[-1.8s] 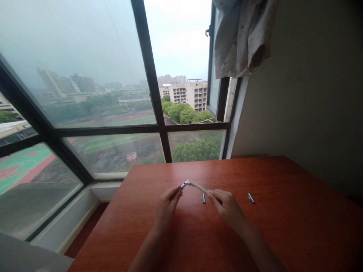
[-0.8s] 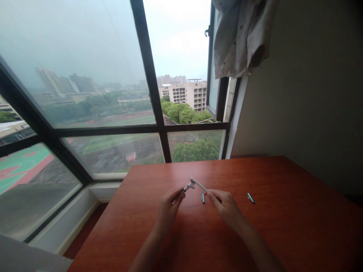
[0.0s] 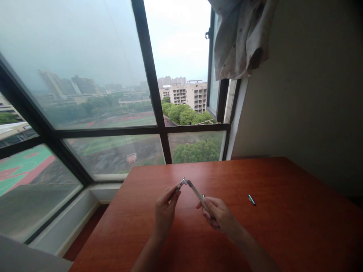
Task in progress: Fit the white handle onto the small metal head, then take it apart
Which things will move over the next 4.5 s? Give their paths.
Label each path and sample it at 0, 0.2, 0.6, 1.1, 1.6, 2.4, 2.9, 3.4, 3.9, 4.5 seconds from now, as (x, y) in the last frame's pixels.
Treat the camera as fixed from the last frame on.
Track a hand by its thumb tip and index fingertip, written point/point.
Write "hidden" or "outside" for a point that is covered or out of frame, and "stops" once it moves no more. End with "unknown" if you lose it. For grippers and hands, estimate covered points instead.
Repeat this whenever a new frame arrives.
metal razor handle: (179, 187) (183, 190) (182, 190) (184, 190) (183, 189) (180, 188) (184, 191) (184, 192) (186, 193) (183, 191)
white-handled toothbrush: (203, 202) (204, 202) (204, 203) (204, 203) (204, 203) (204, 203) (207, 196) stops
left hand: (180, 193)/(181, 186) (184, 196)/(185, 189) (182, 195)/(185, 188) (185, 196)/(186, 189) (184, 196)/(185, 189) (181, 193)/(183, 188) (187, 195)/(189, 195) (185, 194)/(190, 192) (186, 195)/(191, 192) (186, 195)/(187, 191)
right hand: (204, 198)/(198, 209) (205, 197)/(199, 207) (204, 197)/(198, 208) (205, 197)/(199, 207) (205, 198)/(199, 209) (204, 198)/(199, 207) (205, 197)/(203, 204) (210, 194)/(207, 194) (210, 194)/(206, 195) (209, 196)/(211, 208)

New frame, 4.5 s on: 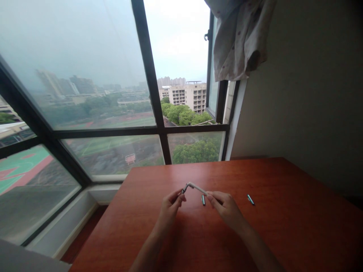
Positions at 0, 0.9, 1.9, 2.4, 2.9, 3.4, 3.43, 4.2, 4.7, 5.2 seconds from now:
metal razor handle: (183, 191) (184, 189) (185, 190) (185, 190) (185, 190) (185, 189) (185, 189) (186, 191) (187, 192) (196, 199)
white-handled toothbrush: (208, 195) (214, 195) (247, 204) (250, 207) (249, 204) (246, 200) stops
razor blade cartridge: (204, 200) (204, 200) (204, 200) (204, 200) (204, 200) (204, 200) (204, 200) (203, 198) (203, 203) (211, 195)
left hand: (185, 195)/(187, 191) (185, 195)/(185, 189) (188, 196)/(188, 189) (187, 196)/(188, 191) (186, 196)/(187, 189) (185, 195)/(186, 189) (186, 195)/(186, 189) (187, 195)/(189, 195) (188, 198)/(189, 195) (197, 206)/(199, 203)
right hand: (209, 196)/(211, 208) (210, 193)/(208, 201) (244, 202)/(241, 200) (250, 210)/(246, 207) (247, 204)/(244, 204) (233, 202)/(231, 194) (229, 202)/(226, 195) (205, 200)/(204, 198) (204, 210)/(201, 206) (214, 201)/(207, 189)

